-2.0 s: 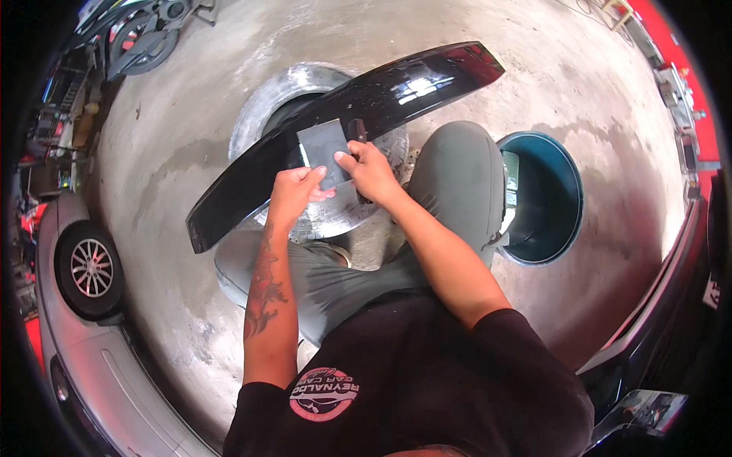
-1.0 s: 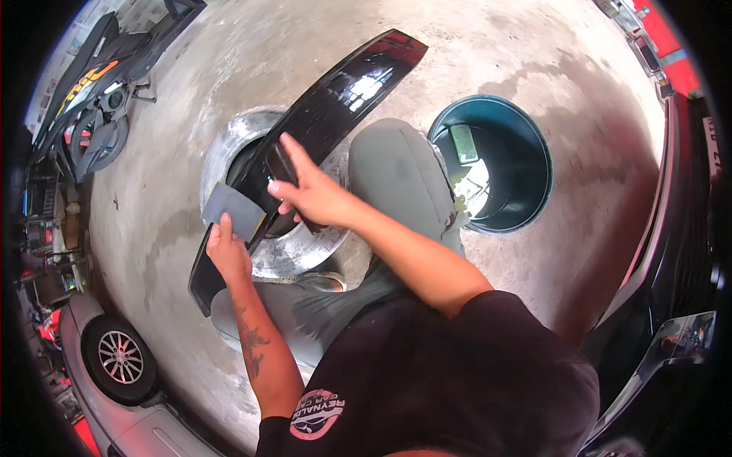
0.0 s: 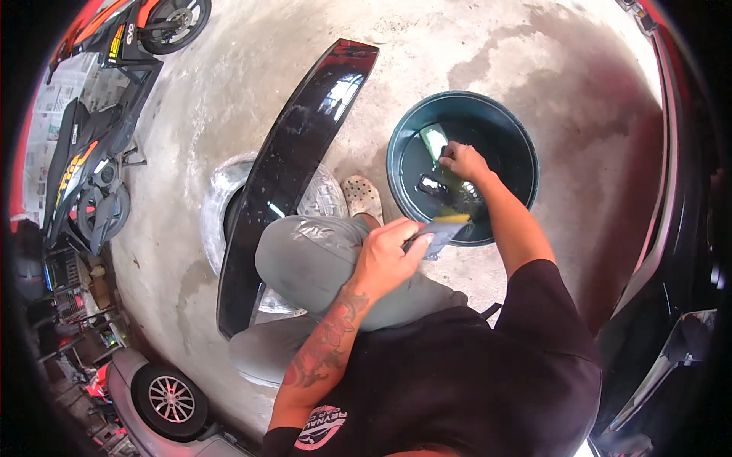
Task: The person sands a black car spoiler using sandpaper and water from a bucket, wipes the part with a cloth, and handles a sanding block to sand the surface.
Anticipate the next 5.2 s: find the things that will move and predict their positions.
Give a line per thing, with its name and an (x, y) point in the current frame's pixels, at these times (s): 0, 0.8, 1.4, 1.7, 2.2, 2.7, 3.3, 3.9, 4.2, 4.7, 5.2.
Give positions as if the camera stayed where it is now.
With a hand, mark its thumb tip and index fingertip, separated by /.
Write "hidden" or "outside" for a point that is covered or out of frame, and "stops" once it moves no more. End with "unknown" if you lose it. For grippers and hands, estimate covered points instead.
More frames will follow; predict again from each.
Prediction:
gray sandpaper sheet: (441, 234) (423, 210) (410, 197) (387, 182) (390, 170) (407, 168) (472, 147) (543, 126) (516, 96) (478, 62) (403, 53)
black sanding block: (433, 187) hidden hidden (440, 175) (397, 173) (327, 205) (438, 211) (506, 171) (469, 201) (431, 63) (372, 43)
yellow-green cloth: (462, 197) (462, 197) (462, 197) (462, 197) (462, 197) (462, 197) (475, 174) (489, 148) (472, 153) (407, 69) (270, 188)
left hand: (430, 230)/(418, 232) (413, 207)/(397, 224) (401, 191)/(402, 195) (375, 182)/(376, 169) (383, 173)/(388, 160) (398, 176)/(397, 150) (396, 169)/(384, 149) (472, 153)/(462, 129) (477, 119)/(487, 108) (425, 68)/(420, 50) (297, 203)/(268, 181)
right hand: (442, 159)/(448, 153) (445, 195)/(444, 188) (416, 191)/(414, 176) (447, 168)/(451, 161) (423, 179)/(430, 156) (404, 194)/(413, 155) (428, 191)/(427, 176) (554, 134)/(539, 109) (505, 151)/(487, 142) (472, 69)/(482, 55) (392, 41)/(398, 47)

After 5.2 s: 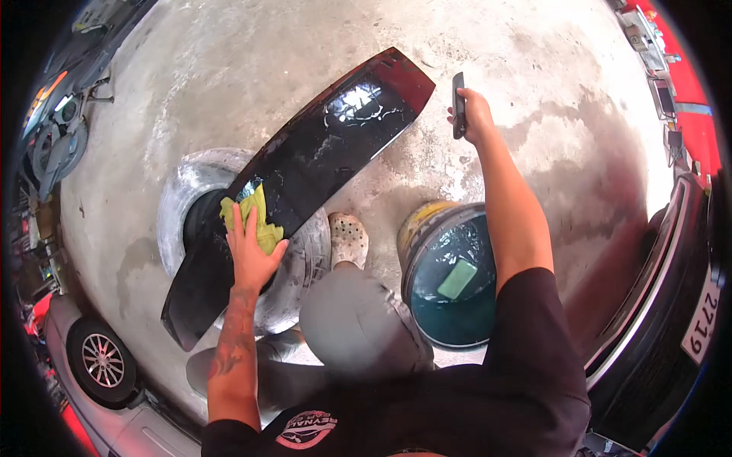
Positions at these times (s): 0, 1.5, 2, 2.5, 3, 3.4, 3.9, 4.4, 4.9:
gray sandpaper sheet: (459, 101) (457, 79) (350, 171) (324, 184) (327, 181) (326, 181) (329, 182) (325, 185) (299, 190)
black sanding block: (459, 107) (460, 87) (360, 179) (334, 192) (337, 189) (336, 188) (339, 189) (334, 194) (305, 196)
yellow-green cloth: (254, 219) (206, 277) (199, 231) (177, 283) (180, 335) (208, 278) (186, 340) (168, 293) (247, 173)
left hand: (281, 239)/(252, 204) (231, 283)/(206, 271) (236, 225)/(219, 212) (205, 288)/(186, 271) (185, 332)/(173, 330) (251, 292)/(236, 271) (195, 337)/(182, 334) (177, 292)/(169, 284) (280, 162)/(278, 146)
right hand: (456, 84)/(455, 89) (449, 72)/(453, 69) (349, 172)/(344, 151) (322, 187)/(318, 167) (326, 182)/(321, 163) (326, 184)/(320, 166) (329, 183)/(323, 163) (326, 193)/(322, 169) (301, 208)/(304, 184)

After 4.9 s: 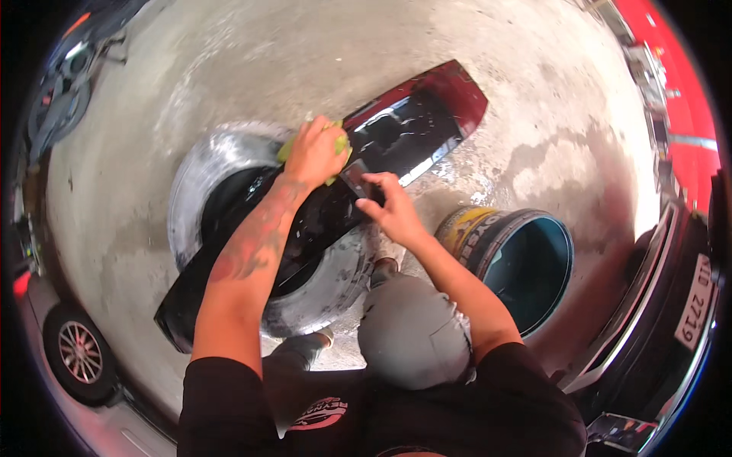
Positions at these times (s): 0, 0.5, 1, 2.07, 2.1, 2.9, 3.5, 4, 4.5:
gray sandpaper sheet: (360, 179) (339, 185) (376, 148) (344, 169) (320, 191) (352, 138) (341, 152) (359, 142) (333, 140)
black sanding block: (366, 186) (343, 190) (379, 154) (349, 174) (326, 195) (358, 143) (346, 155) (363, 145) (337, 144)
yellow-green cloth: (317, 151) (369, 130) (250, 222) (213, 282) (213, 282) (213, 282) (213, 282) (213, 283) hidden
left hand: (341, 147)/(342, 130) (372, 134)/(377, 111) (256, 224)/(234, 202) (254, 295)/(199, 251) stops
right hand: (360, 199)/(366, 174) (344, 208)/(345, 180) (383, 163)/(380, 142) (344, 200)/(332, 184) (340, 206)/(326, 192) (358, 152)/(358, 131) (349, 170)/(349, 147) (358, 152)/(363, 137) (335, 160)/(337, 143)

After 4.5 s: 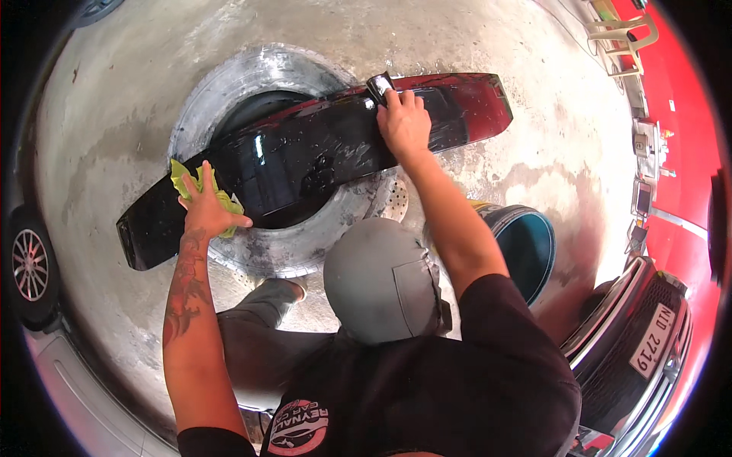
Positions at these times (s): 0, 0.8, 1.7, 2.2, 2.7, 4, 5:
gray sandpaper sheet: (383, 91) (413, 86) (435, 122) (450, 119) (420, 132) (364, 132) (403, 83)
black sanding block: (385, 96) (415, 90) (436, 126) (451, 124) (423, 137) (369, 137) (405, 88)
right hand: (378, 109)/(386, 94) (406, 98)/(417, 88) (425, 140)/(436, 125) (440, 132)/(451, 122) (415, 153)/(422, 137) (378, 148)/(373, 128) (395, 100)/(404, 90)

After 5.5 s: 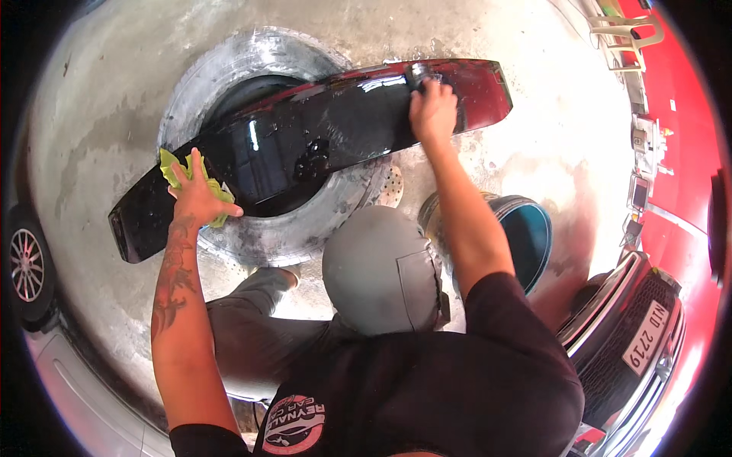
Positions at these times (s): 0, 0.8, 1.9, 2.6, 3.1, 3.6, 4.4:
gray sandpaper sheet: (419, 79) (391, 133) (246, 144) (261, 135) (213, 161) (231, 138) (269, 115)
black sanding block: (421, 83) (396, 135) (252, 144) (266, 138) (218, 163) (236, 141) (274, 118)
yellow-green cloth: (194, 185) (195, 186) (200, 181) (194, 176) (175, 204) stops
right hand: (411, 96)/(421, 84) (408, 146)/(395, 130) (268, 155)/(246, 148) (259, 159)/(257, 142) (218, 178)/(214, 162) (242, 153)/(240, 135) (268, 129)/(267, 110)

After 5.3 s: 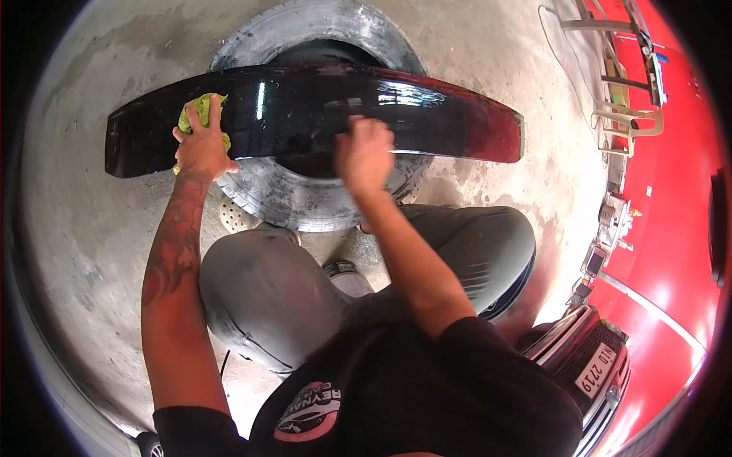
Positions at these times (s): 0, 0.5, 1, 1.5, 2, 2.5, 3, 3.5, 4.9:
gray sandpaper sheet: (350, 117) (314, 109) (341, 109) (321, 121) (294, 142) (285, 143) (273, 141) (340, 129) hidden
black sanding block: (353, 121) (318, 113) (344, 114) (325, 125) (299, 143) (291, 145) (279, 144) (343, 133) hidden
right hand: (345, 135)/(355, 116) (313, 135)/(319, 113) (343, 134)/(349, 113) (338, 143)/(335, 121) (323, 153)/(301, 141) (315, 156)/(289, 145) (287, 158)/(283, 139) (348, 152)/(359, 132) (330, 122)/(338, 108)

